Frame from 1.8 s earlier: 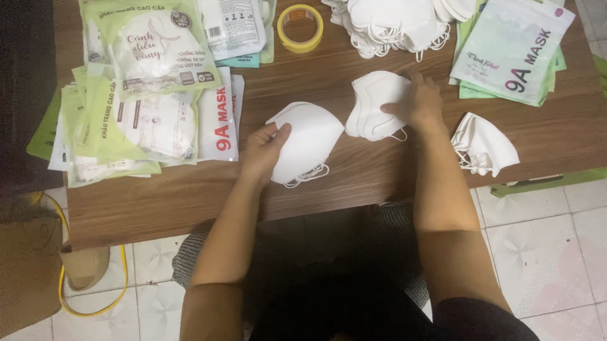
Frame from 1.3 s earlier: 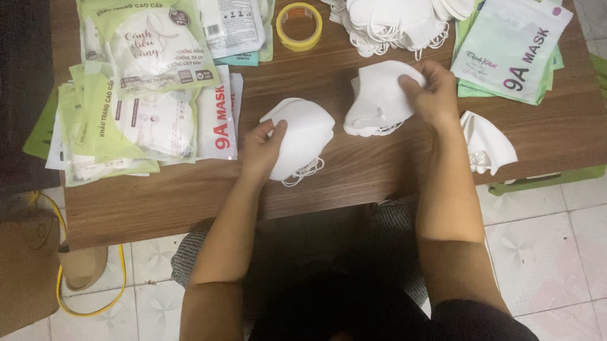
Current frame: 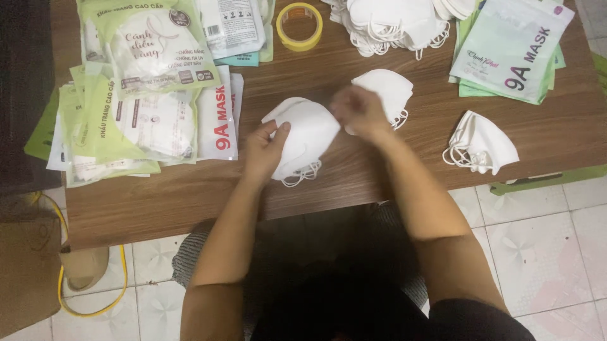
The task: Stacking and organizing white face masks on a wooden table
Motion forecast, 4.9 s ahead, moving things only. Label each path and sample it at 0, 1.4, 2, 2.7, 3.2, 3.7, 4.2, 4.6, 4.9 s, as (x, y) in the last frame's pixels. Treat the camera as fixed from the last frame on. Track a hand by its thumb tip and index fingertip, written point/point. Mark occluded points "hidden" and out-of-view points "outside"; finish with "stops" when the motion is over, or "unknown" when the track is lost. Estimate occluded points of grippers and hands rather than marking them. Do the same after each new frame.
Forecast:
white face mask: (385, 92) (371, 100) (312, 135) (307, 141) (310, 144) (312, 144) (309, 145) (299, 141) hidden
white face mask: hidden hidden (381, 101) (381, 101) (381, 101) (382, 103) (381, 97) (362, 117) (321, 141)
right hand: (330, 110)/(333, 100) (389, 77)/(394, 72) (331, 108)/(334, 101) (381, 93)/(396, 76) (377, 102)/(399, 78) (379, 101)/(398, 76) (395, 77)/(400, 68) (371, 92)/(374, 86) (334, 112)/(335, 107)

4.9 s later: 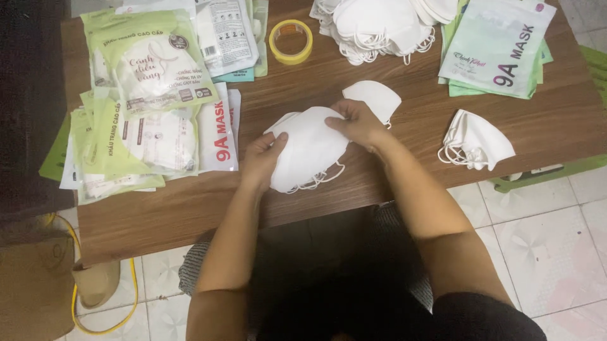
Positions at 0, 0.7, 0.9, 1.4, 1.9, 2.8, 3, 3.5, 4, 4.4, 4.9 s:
white face mask: (375, 99) (375, 99) (375, 99) (375, 99) (352, 100) (297, 143) (300, 141) (296, 144) (294, 148) stops
white face mask: hidden hidden hidden hidden hidden (369, 102) (369, 102) (369, 102) (364, 111) stops
left hand: (286, 133)/(288, 136) (286, 132)/(289, 133) (287, 133)/(290, 134) (284, 132)/(284, 134) (282, 131)/(286, 132) (291, 130)/(291, 127) (281, 129)/(283, 124) (275, 129)/(278, 123) (277, 129)/(280, 127) (278, 128)/(281, 126) (272, 132)/(265, 114)
right hand: (325, 120)/(326, 115) (316, 122)/(319, 117) (355, 96)/(363, 86) (365, 108)/(385, 90) (366, 94)/(378, 82) (308, 135)/(313, 114) (322, 111)/(329, 94) (369, 107)/(387, 87) (371, 97)/(383, 79) (385, 99)/(387, 81) (384, 96)/(390, 87)

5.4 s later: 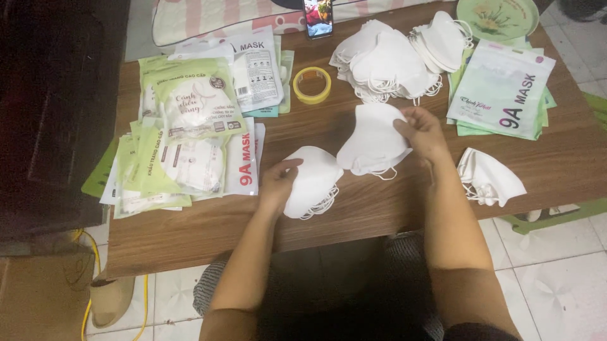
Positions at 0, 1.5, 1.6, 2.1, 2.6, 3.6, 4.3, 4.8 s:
stack of white face masks: (312, 181) (309, 185) (310, 185) (310, 187) (312, 186) (320, 178) (389, 133) (385, 172)
white face mask: (374, 138) (311, 182) (311, 181) (311, 182) hidden hidden hidden hidden
white face mask: hidden (373, 151) (373, 151) (368, 137) (319, 179) (267, 158) (300, 194) (307, 191)
white face mask: hidden hidden hidden hidden hidden hidden (392, 126) (385, 154)
left hand: (297, 170)/(301, 161) (301, 167)/(299, 170) (300, 166)/(299, 169) (295, 161)/(287, 156) (301, 159)/(307, 161) (244, 154)/(247, 148) (282, 187)/(279, 169) (298, 189)/(294, 176)
right hand: (395, 122)/(399, 113) (380, 142)/(390, 133) (382, 139)/(388, 134) (380, 125)/(386, 116) (328, 161)/(332, 155) (296, 225)/(289, 206) (354, 169)/(358, 151) (384, 143)/(404, 120)

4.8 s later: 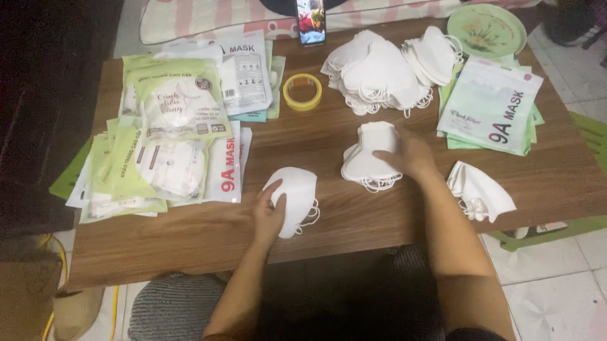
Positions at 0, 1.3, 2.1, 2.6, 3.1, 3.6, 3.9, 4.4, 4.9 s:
white face mask: (292, 199) (314, 198) (311, 196) (297, 187) hidden hidden hidden hidden hidden
white face mask: (373, 152) (373, 152) (375, 170) (328, 212) (316, 193) (316, 202) (315, 204) (288, 191) (292, 186)
white face mask: hidden hidden hidden (367, 185) (367, 185) (367, 185) (367, 185) (356, 193) (342, 199)
left hand: (283, 196)/(279, 182) (302, 189)/(306, 179) (304, 186)/(306, 173) (301, 179)/(304, 173) (303, 177)/(305, 175) (303, 179)/(307, 185) (304, 180)/(304, 192) (282, 169)/(285, 170) (283, 165)/(288, 165)
right hand: (373, 152)/(393, 130) (372, 168)/(385, 137) (377, 162)/(387, 140) (339, 179)/(339, 173) (358, 156)/(362, 149) (369, 164)/(383, 138) (369, 167)/(383, 146) (371, 160)/(375, 152) (369, 158)/(364, 148)

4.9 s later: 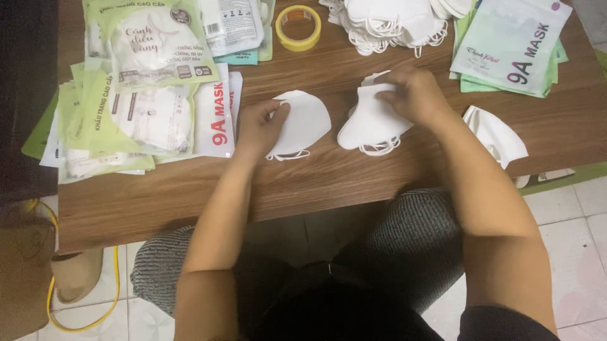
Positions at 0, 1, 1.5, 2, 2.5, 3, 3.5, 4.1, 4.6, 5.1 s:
white face mask: (373, 117) (375, 119) (375, 119) (382, 111) (391, 107) (378, 135) (351, 141) (331, 126) (330, 128) (330, 120)
white face mask: hidden hidden hidden hidden hidden (421, 94) (421, 94) (421, 94) (413, 108) (376, 144)
left hand: (285, 105)/(290, 106) (291, 109)/(297, 109) (291, 111)/(297, 111) (293, 113)/(297, 112) (290, 111)/(294, 111) (297, 112)/(302, 111) (319, 122)/(322, 121) (296, 112)/(300, 109) (296, 112)/(299, 112) (307, 121)/(312, 121)
right hand: (380, 95)/(376, 83) (382, 114)/(394, 96) (380, 114)/(389, 99) (387, 105)/(392, 95) (403, 84)/(408, 78) (356, 110)/(353, 100) (333, 125)/(333, 116) (387, 103)/(396, 80) (389, 102)/(392, 87) (346, 135)/(342, 124)

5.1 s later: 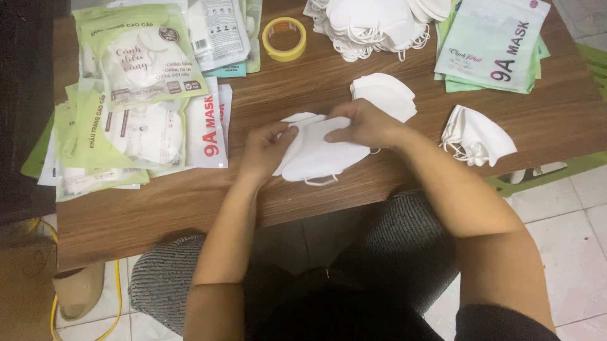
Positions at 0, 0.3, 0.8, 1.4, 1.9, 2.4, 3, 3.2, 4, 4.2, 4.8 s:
white face mask: (322, 150) (321, 147) (318, 143) (335, 136) (319, 138) (305, 126) hidden hidden hidden hidden hidden
white face mask: (385, 96) (385, 96) (385, 96) (385, 96) (380, 113) (334, 148) (324, 151) (322, 151) (310, 142) (311, 144) (299, 138)
white face mask: hidden hidden hidden hidden hidden (391, 106) (391, 106) (391, 106) (391, 106) (376, 120) hidden
left hand: (292, 129)/(297, 128) (305, 134)/(307, 132) (298, 128)/(299, 126) (290, 124)/(294, 123) (285, 123)/(289, 122) (288, 127)/(291, 126) (305, 135)/(307, 131) (300, 132)/(302, 130) (290, 128)/(293, 126) (290, 128)/(294, 125) (283, 125)/(287, 124)
right hand: (330, 141)/(326, 129) (321, 135)/(319, 127) (325, 124)/(323, 119) (375, 107)/(391, 76) (379, 89)/(380, 75) (335, 119)/(332, 118) (323, 132)/(320, 127) (321, 131)/(318, 128) (372, 104)/(383, 85) (372, 105)/(383, 90) (359, 115)/(358, 108)

